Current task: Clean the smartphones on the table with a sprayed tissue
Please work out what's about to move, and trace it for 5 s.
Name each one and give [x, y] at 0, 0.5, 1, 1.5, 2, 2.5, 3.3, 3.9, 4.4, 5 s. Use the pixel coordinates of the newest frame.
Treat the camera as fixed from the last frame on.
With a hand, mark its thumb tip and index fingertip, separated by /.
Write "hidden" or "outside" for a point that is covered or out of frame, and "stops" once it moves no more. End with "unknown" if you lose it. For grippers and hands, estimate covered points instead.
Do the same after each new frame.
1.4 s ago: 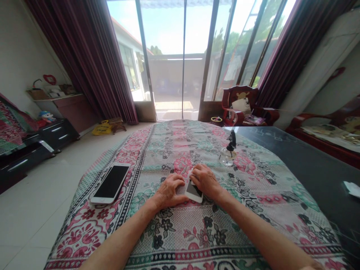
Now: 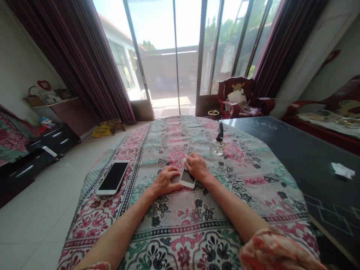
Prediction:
small white smartphone: [188, 176] [188, 177] [189, 177] [189, 170] [189, 176] [189, 171] [189, 172] [190, 173] [181, 172] [182, 172]
small wadded white tissue: [186, 160] [184, 163] [184, 163] [181, 176] [185, 163] [182, 180] [186, 176] [194, 165] [193, 170] [190, 169]
left hand: [181, 186]/[181, 176] [182, 186]/[181, 176] [183, 186]/[180, 176] [183, 186]/[180, 177] [183, 186]/[182, 178] [178, 185]/[181, 179] [179, 185]/[180, 179] [197, 189]/[187, 166] [177, 179]/[180, 163] [185, 178]/[188, 165]
right hand: [185, 161]/[187, 163] [185, 163]/[186, 166] [184, 164]/[186, 166] [184, 176]/[185, 178] [185, 163]/[187, 166] [183, 179]/[185, 182] [187, 178]/[188, 181] [195, 165]/[195, 164] [194, 169]/[193, 169] [193, 169]/[188, 166]

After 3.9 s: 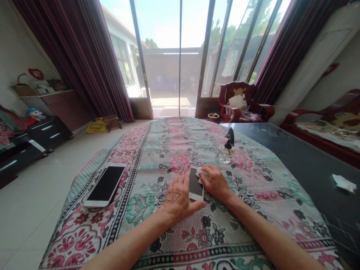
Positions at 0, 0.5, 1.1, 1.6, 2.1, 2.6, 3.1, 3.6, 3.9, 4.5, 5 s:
small white smartphone: [196, 184] [185, 181] [187, 181] [183, 175] [182, 174] [184, 176] stops
left hand: [203, 204]/[193, 175] [181, 190]/[184, 171] [189, 189]/[193, 173] [187, 183]/[189, 167] [187, 182]/[189, 167] [188, 185]/[190, 168] [191, 188]/[192, 170] stops

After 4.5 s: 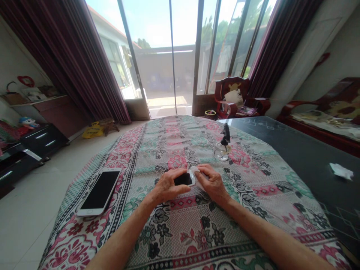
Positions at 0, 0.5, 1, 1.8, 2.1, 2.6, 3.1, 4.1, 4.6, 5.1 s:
small white smartphone: [183, 179] [181, 179] [179, 178] [171, 188] [171, 189] [179, 182] [177, 182] [176, 180] [177, 183] [177, 183]
small wadded white tissue: [193, 171] [192, 173] [195, 173] [194, 175] [194, 175] [193, 175] [193, 175] [188, 178] [190, 174] [190, 173]
left hand: [188, 188]/[189, 171] [187, 187]/[188, 171] [184, 183]/[180, 174] [159, 178]/[180, 169] [163, 184]/[181, 176] [183, 198]/[177, 175] [181, 194]/[184, 179] [179, 191]/[184, 178] [181, 195]/[187, 183] [182, 195]/[187, 183]
right hand: [196, 172]/[193, 173] [195, 174]/[192, 175] [197, 169]/[195, 169] [196, 171]/[193, 171] [196, 172]/[194, 171] [196, 172]/[194, 171] [196, 173]/[193, 172] [192, 180]/[189, 180] [193, 175]/[191, 176] [193, 175]/[192, 176]

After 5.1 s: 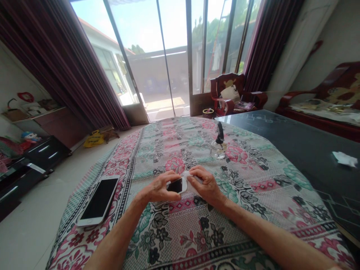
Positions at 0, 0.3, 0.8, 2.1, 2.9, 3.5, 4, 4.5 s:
small white smartphone: [174, 185] [173, 185] [176, 186] [180, 184] [184, 189] [183, 186] [186, 191] [183, 186]
small wadded white tissue: [186, 175] [184, 182] [185, 180] [192, 187] [180, 188] [177, 194] [172, 176] [178, 195]
left hand: [180, 197]/[184, 184] [178, 197]/[181, 182] [180, 199]/[183, 184] [166, 180]/[171, 165] [172, 178]/[176, 177] [172, 178]/[176, 177] [171, 176]/[176, 177] [171, 175]/[176, 176]
right hand: [189, 176]/[188, 178] [188, 182]/[186, 184] [188, 179]/[188, 181] [192, 180]/[191, 184] [181, 189]/[183, 193] [179, 194]/[181, 199] [174, 178]/[175, 180] [181, 194]/[181, 198]

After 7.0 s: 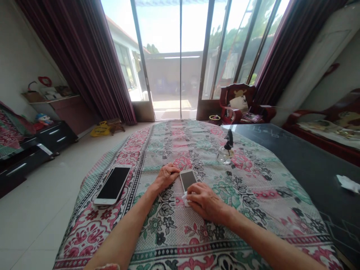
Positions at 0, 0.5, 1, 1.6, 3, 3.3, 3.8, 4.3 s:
small white smartphone: [189, 184] [192, 188] [188, 183] [192, 188] [192, 191] [193, 192] [192, 190] [192, 189]
small wadded white tissue: [186, 199] [181, 172] [181, 190] [182, 171] [182, 178] [180, 179] [183, 187] [182, 172]
right hand: [188, 200]/[187, 203] [182, 174]/[182, 176] [184, 192]/[184, 195] [183, 172]/[182, 173] [185, 181]/[187, 184] [182, 180]/[183, 182] [186, 187]/[187, 190] [182, 174]/[182, 176]

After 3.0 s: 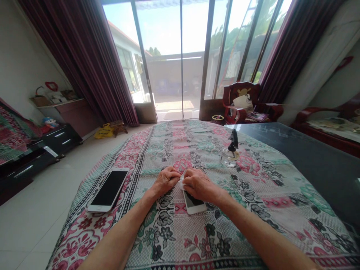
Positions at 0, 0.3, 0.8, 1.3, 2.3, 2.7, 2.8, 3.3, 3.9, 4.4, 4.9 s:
small wadded white tissue: [182, 183] [180, 184] [183, 193] [182, 176] [182, 179] [187, 200] [186, 190] [185, 192] [184, 176] [192, 191] [190, 176]
right hand: [185, 186]/[187, 190] [182, 185]/[184, 188] [187, 193]/[188, 197] [183, 179]/[183, 180] [184, 183]/[185, 185] [191, 202]/[190, 206] [189, 192]/[189, 196] [189, 194]/[192, 199] [187, 178]/[188, 182] [197, 193]/[199, 198] [193, 177]/[193, 181]

